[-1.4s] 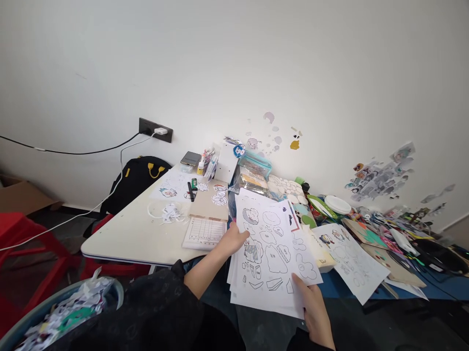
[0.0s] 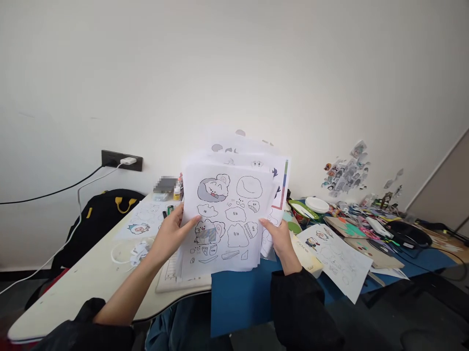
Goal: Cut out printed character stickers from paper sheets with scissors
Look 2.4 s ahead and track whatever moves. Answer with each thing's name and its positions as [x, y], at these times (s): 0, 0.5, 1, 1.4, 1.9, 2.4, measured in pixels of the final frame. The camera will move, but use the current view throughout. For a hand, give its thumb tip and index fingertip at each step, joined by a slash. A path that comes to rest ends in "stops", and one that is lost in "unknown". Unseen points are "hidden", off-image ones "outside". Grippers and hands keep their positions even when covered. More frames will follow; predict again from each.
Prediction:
stack of printed character sheets: [229, 214] [233, 216] [229, 218] [231, 220] [255, 222] [271, 266]
left hand: [201, 215]/[199, 207] [206, 222]/[204, 212] [208, 223]/[202, 207] [206, 224]/[206, 217] [226, 228]/[228, 222] unknown
right hand: [262, 218]/[262, 214] [262, 231]/[260, 225] [255, 232]/[254, 218] [255, 230]/[258, 215] [273, 243]/[274, 231] [287, 269]/[290, 265]

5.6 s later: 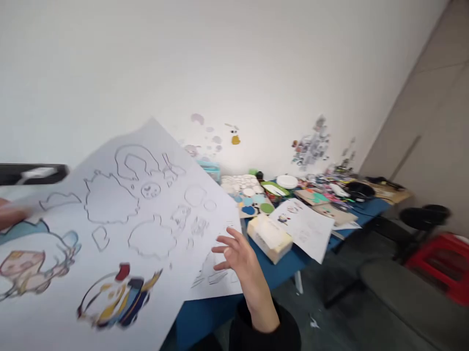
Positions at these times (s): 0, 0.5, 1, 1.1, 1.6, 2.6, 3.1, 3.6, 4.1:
sheet with blue-haired character and penguin: hidden [300, 214] [309, 226] [305, 225] [302, 223] [305, 224] [363, 239] [322, 256] [237, 214]
sheet with dark cartoon figure and outlines: [305, 226] [305, 226] [305, 226] [305, 226] [305, 226] [313, 247] [369, 287] [289, 130] [227, 165]
right hand: [230, 249]/[230, 230] [315, 241]/[311, 245] [323, 240]/[324, 242] [322, 238]/[326, 241] [295, 270]/[295, 269] [317, 236]/[317, 238] [381, 259]/[385, 266] [340, 275]/[376, 306] [248, 234]/[250, 221]

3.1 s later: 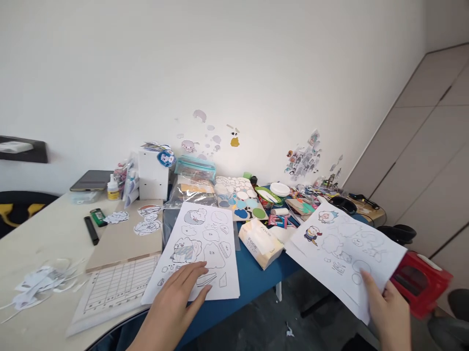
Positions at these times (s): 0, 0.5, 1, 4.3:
sheet with blue-haired character and penguin: [344, 250] [316, 262] [233, 216] hidden
sheet with dark cartoon figure and outlines: [348, 294] [314, 135] [228, 165] hidden
left hand: [208, 287]/[211, 274] [199, 254]/[230, 228] [179, 218]/[176, 196] outside
right hand: [359, 269]/[362, 276] [330, 281]/[359, 312] [243, 236]/[244, 224] [244, 286]/[246, 291]

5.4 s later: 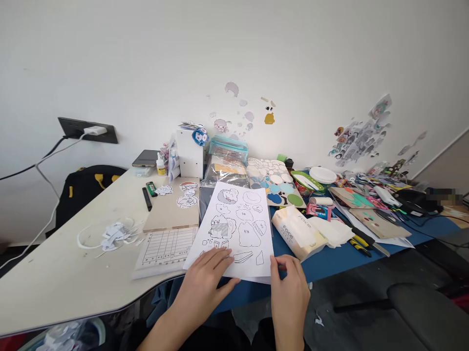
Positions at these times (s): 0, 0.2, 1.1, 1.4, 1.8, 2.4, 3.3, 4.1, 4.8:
stack of printed character sheets: [236, 229] [236, 228] [235, 230] [234, 229] [237, 231] [236, 230] [236, 228] [236, 231] [231, 242]
left hand: [234, 276]/[235, 260] [241, 269]/[243, 250] [199, 248]/[196, 227] [193, 246]/[182, 270] [208, 246]/[225, 226] [232, 268]/[252, 260] [207, 234]/[226, 220] [235, 271]/[244, 253] [188, 261]/[195, 246]
right hand: [274, 257]/[273, 265] [276, 253]/[272, 262] [264, 283]/[256, 269] [272, 278]/[260, 271] [274, 276]/[266, 268] [277, 275]/[276, 263] [268, 286]/[257, 274] [277, 282]/[270, 272] [275, 269]/[270, 263]

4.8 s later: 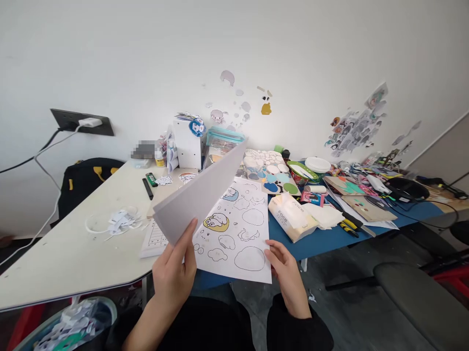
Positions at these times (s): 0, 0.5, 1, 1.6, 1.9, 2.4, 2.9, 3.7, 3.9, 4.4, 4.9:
stack of printed character sheets: [229, 224] [230, 230] [230, 230] [230, 229] [236, 217] [231, 225] [227, 213] [226, 215] [226, 215] [235, 228] [228, 217]
left hand: [189, 239]/[195, 224] [164, 238]/[174, 229] [168, 241]/[182, 229] [167, 241]/[181, 231] [228, 262]/[238, 259] [239, 276]/[246, 262] [175, 215]/[167, 188] [138, 212]/[139, 193] [136, 213]/[141, 196] [242, 278]/[247, 274] [215, 242]/[232, 229]
right hand: [269, 247]/[265, 242] [266, 253]/[265, 240] [266, 253]/[266, 241] [265, 252]/[266, 239] [266, 251]/[266, 237] [267, 242]/[270, 227] [254, 259]/[250, 245] [256, 259]/[247, 255] [257, 260]/[247, 253] [264, 269]/[255, 260] [261, 264]/[254, 252]

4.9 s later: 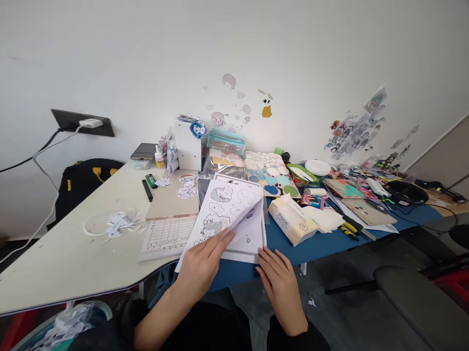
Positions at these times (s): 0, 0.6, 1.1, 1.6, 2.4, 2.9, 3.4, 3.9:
left hand: [215, 245]/[233, 232] [217, 237]/[230, 226] [224, 244]/[239, 234] [209, 230]/[213, 218] [226, 244]/[237, 230] [213, 234]/[225, 220] [216, 234]/[232, 220] [223, 242]/[235, 230]
right hand: [261, 268]/[254, 255] [261, 262]/[255, 257] [265, 263]/[259, 262] [257, 258]/[257, 242] [264, 253]/[257, 252] [259, 254]/[263, 231] [259, 260]/[250, 254] [262, 255]/[268, 234]

